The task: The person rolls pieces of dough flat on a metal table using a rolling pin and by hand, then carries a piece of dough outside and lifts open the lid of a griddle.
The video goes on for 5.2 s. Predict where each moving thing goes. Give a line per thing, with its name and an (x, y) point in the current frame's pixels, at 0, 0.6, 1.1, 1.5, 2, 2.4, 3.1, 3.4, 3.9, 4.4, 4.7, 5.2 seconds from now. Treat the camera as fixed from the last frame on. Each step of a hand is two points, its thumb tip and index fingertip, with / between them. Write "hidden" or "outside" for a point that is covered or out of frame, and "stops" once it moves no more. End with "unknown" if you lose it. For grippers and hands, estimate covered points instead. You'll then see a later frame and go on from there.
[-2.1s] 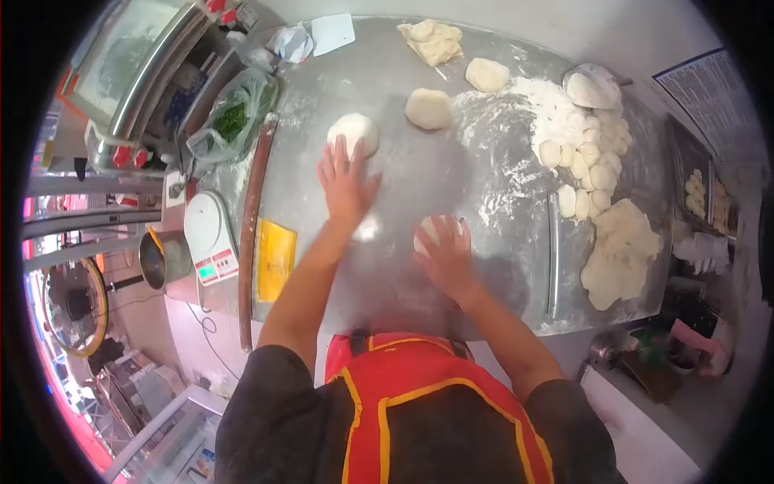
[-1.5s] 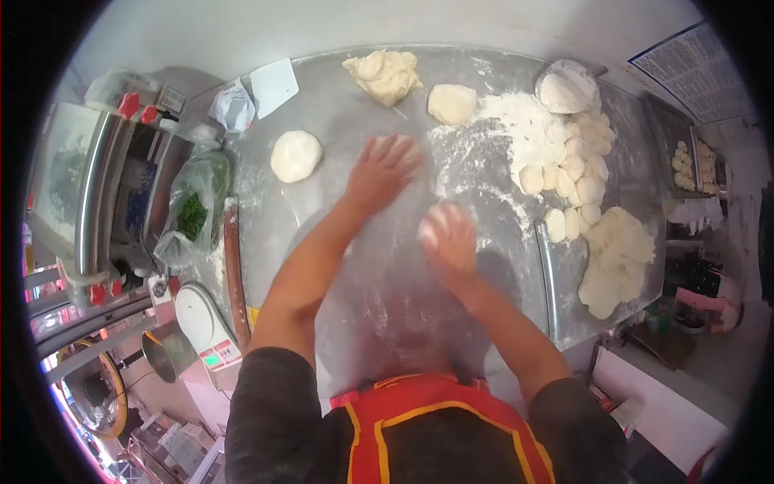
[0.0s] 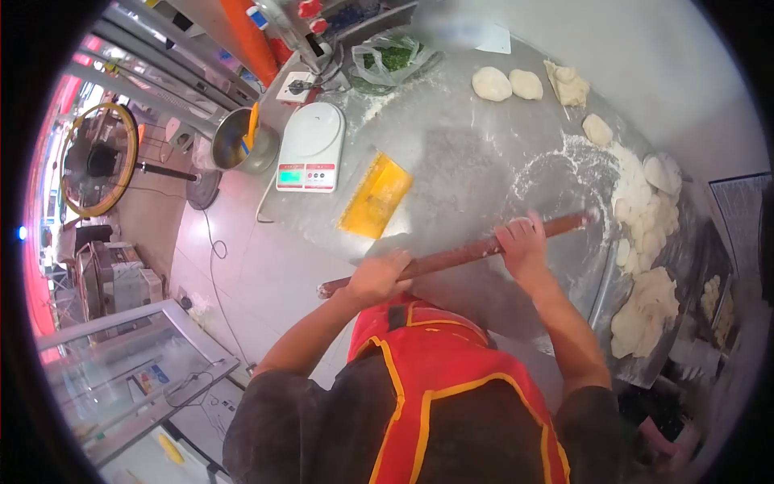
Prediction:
long wooden rolling pin: (455, 257) (483, 273) (476, 243) (494, 194) (499, 191) (479, 235) (470, 248) (488, 190) (479, 219) (476, 232) (472, 257) (472, 237)
yellow plastic dough scraper: (376, 196) (405, 119) (399, 108) stops
round piece of dough: hidden (525, 243) (530, 233) (544, 202) (545, 199) (533, 217) (497, 219) (507, 188) (503, 197) (498, 207) (453, 223) (489, 219)
left hand: (408, 281)/(406, 256) (408, 162)/(396, 138) (472, 213)/(472, 185) (513, 140)/(515, 114) (522, 136)/(520, 109) (464, 217)/(475, 207) (459, 223)/(455, 191) (500, 121)/(494, 93) (480, 167)/(470, 138) (443, 215)/(452, 202) (434, 250)/(440, 242) (453, 202)/(444, 169)
right hand: (503, 247)/(496, 229) (536, 295)/(545, 288) (565, 257)/(581, 241) (586, 198)/(602, 185) (587, 198)/(600, 186) (536, 202)/(545, 188) (541, 259)/(557, 241) (573, 160)/(588, 146) (551, 204)/(565, 185) (522, 200)/(539, 186) (423, 213)/(429, 199) (548, 225)/(561, 206)

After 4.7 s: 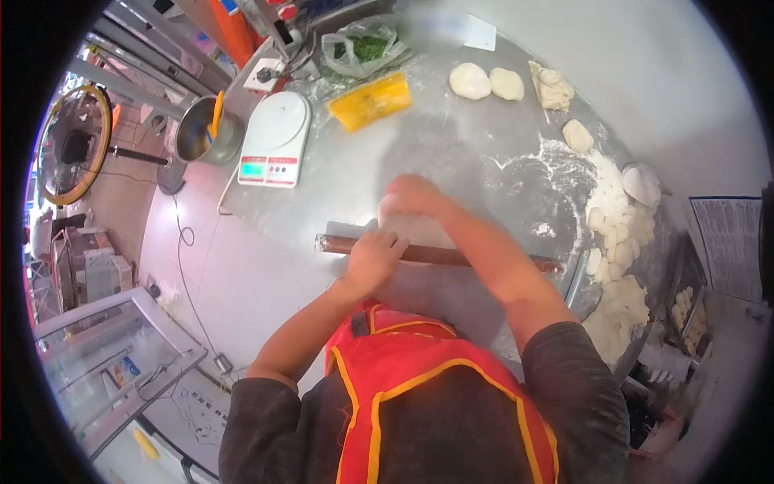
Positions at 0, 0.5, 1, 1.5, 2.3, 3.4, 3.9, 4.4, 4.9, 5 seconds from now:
long wooden rolling pin: (438, 255) (454, 224) (453, 241) (446, 231) (408, 232) (425, 246) (433, 278) (380, 177) (399, 122) (399, 122)
round piece of dough: (417, 225) (455, 222) (459, 220) (456, 220) (446, 219) (445, 209) (454, 218) (445, 205) (458, 212) (502, 203)
left hand: (395, 254)/(401, 246) (417, 203)/(410, 168) (398, 251)/(393, 218) (400, 195)/(393, 162) (325, 298)/(313, 284) (347, 309)/(331, 308) (370, 331)/(359, 326) (314, 253)/(303, 248) (451, 184)/(463, 170) (487, 171)/(491, 162)
right hand: (386, 213)/(394, 198) (517, 232)/(533, 213) (503, 271)/(517, 247) (510, 216)/(524, 193) (424, 192)/(427, 163) (435, 202)/(439, 172) (470, 256)/(467, 226) (486, 195)/(504, 187) (491, 217)/(495, 213) (535, 214)/(539, 208)

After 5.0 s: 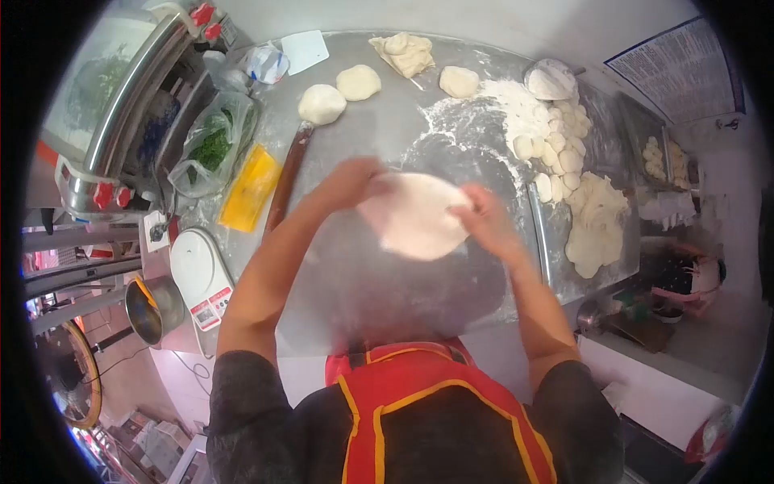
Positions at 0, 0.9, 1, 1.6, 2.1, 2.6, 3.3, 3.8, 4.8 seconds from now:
long wooden rolling pin: (282, 200) (267, 240) (269, 248) (346, 269) (324, 246) (380, 273) (306, 263) (275, 242) (275, 242)
round piece of dough: (415, 215) (406, 243) (405, 244) (382, 243) (365, 234) (384, 232) (375, 233) (387, 230) (438, 198)
left hand: (383, 193)/(383, 180) (266, 303)/(250, 301) (273, 311)/(258, 309) (314, 344)/(300, 324) (285, 336)/(274, 315) (335, 352)/(325, 333) (292, 343)/(277, 335) (349, 241)/(349, 234) (409, 217)/(413, 211)
right hand: (451, 209)/(452, 198) (399, 251)/(399, 218) (405, 252)/(405, 218) (334, 204)/(323, 179) (305, 184)/(295, 156) (372, 220)/(363, 192) (267, 208)/(253, 184) (411, 212)/(417, 199) (468, 247)/(457, 234)

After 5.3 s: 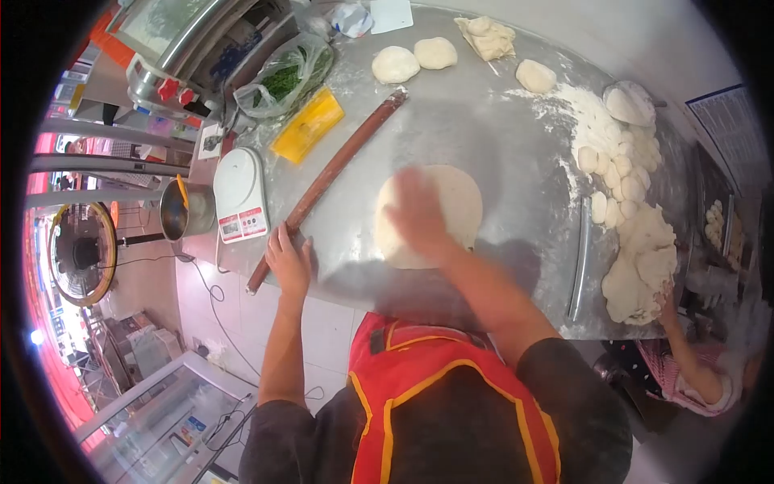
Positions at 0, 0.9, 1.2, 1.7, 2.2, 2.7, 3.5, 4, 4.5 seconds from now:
long wooden rolling pin: (321, 184) (352, 227) (359, 228) (382, 238) (414, 265) (354, 213) (432, 203) (402, 269) (314, 200)
round piece of dough: (428, 217) (394, 206) (396, 199) (403, 199) (413, 203) (392, 193) (417, 192) (413, 197) (411, 196)
left hand: (303, 243)/(282, 223) (300, 298)/(289, 291) (304, 308)/(295, 301) (327, 316)/(317, 313) (357, 337)/(346, 333) (296, 269)/(288, 260) (380, 187)/(377, 158) (338, 259)/(338, 235) (298, 276)/(284, 272)
right hand: (388, 211)/(397, 177) (340, 161)/(329, 136) (361, 171)/(353, 144) (389, 168)/(384, 138) (460, 235)/(457, 202) (408, 178)/(391, 146) (507, 246)/(523, 223) (473, 300)/(476, 277) (450, 181)/(463, 167)

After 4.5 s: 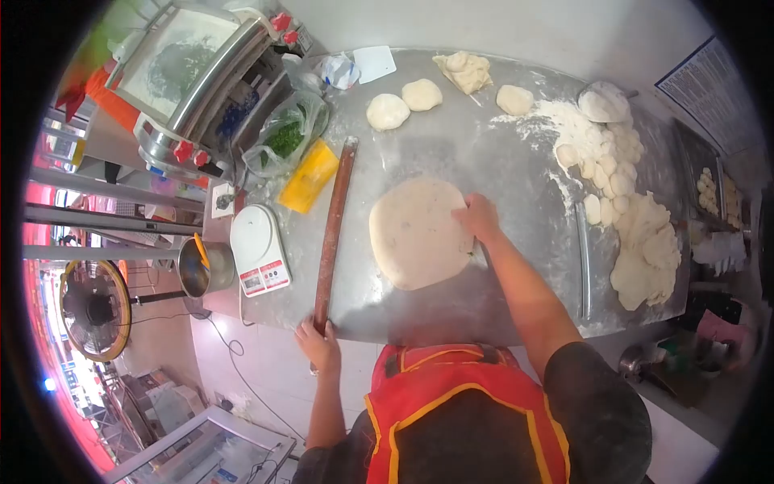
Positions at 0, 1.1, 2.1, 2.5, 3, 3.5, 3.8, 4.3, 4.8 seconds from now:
long wooden rolling pin: (330, 248) (340, 202) (340, 202) (335, 228) (353, 260) (440, 274) (451, 206) (433, 265) (425, 272)
round piece of dough: (421, 232) (354, 232) (384, 114) stops
round piece of white dough: (387, 111) (387, 111) (466, 235) (524, 218) (453, 267) (455, 267) (459, 233) (451, 258) (453, 248)
left hand: (325, 320)/(311, 318) (382, 207)/(377, 201) (432, 186)/(429, 168) (360, 256)/(336, 237) (345, 318)/(332, 312) (410, 272)/(400, 244) (430, 161)/(415, 134) (402, 264)/(385, 234) (394, 282)/(393, 267)
right hand: (454, 213)/(463, 198) (459, 205)/(456, 172) (457, 238)/(466, 208) (519, 211)/(529, 193) (451, 272)/(444, 255) (524, 287)/(535, 261) (536, 184)/(548, 164) (511, 266)/(521, 239) (479, 245)/(485, 214)

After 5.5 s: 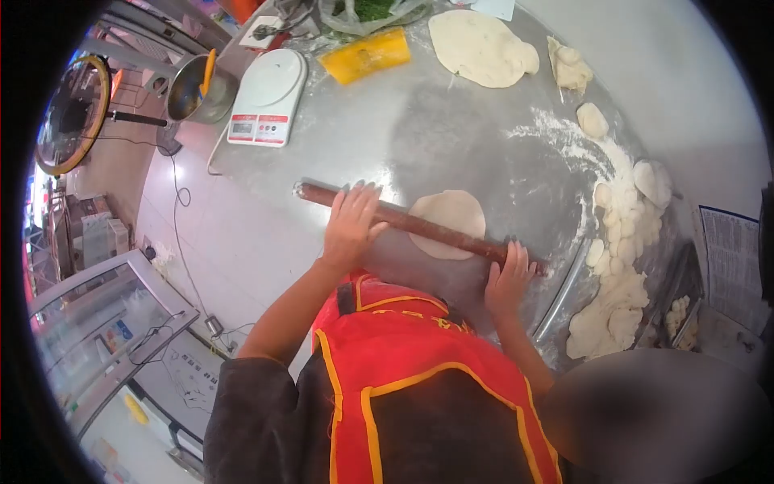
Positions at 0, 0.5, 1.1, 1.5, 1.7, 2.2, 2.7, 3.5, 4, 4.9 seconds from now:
long wooden rolling pin: (421, 227) (456, 154) (420, 235) (438, 188) (424, 227) (345, 143) (381, 119) (361, 141) (441, 229) (446, 220)
round piece of white dough: (446, 224) (460, 186) (450, 206) (458, 192) (453, 202) (451, 201) (542, 182) (465, 208) (464, 210) (467, 200)
left hand: (386, 225)/(383, 196) (438, 97)/(433, 63) (367, 229)/(357, 189) (406, 150)/(396, 111) (365, 217)/(369, 193) (315, 207)/(301, 185) (533, 155)/(528, 136) (341, 178)/(331, 167) (388, 224)/(384, 195) (398, 181)/(390, 144)
right hand: (497, 259)/(509, 242) (538, 150)/(555, 133) (493, 275)/(511, 254) (525, 195)/(544, 174) (491, 262)/(511, 236) (475, 187)/(485, 172) (571, 189)/(573, 184) (439, 225)/(450, 192) (512, 258)/(523, 235) (518, 222)/(535, 202)

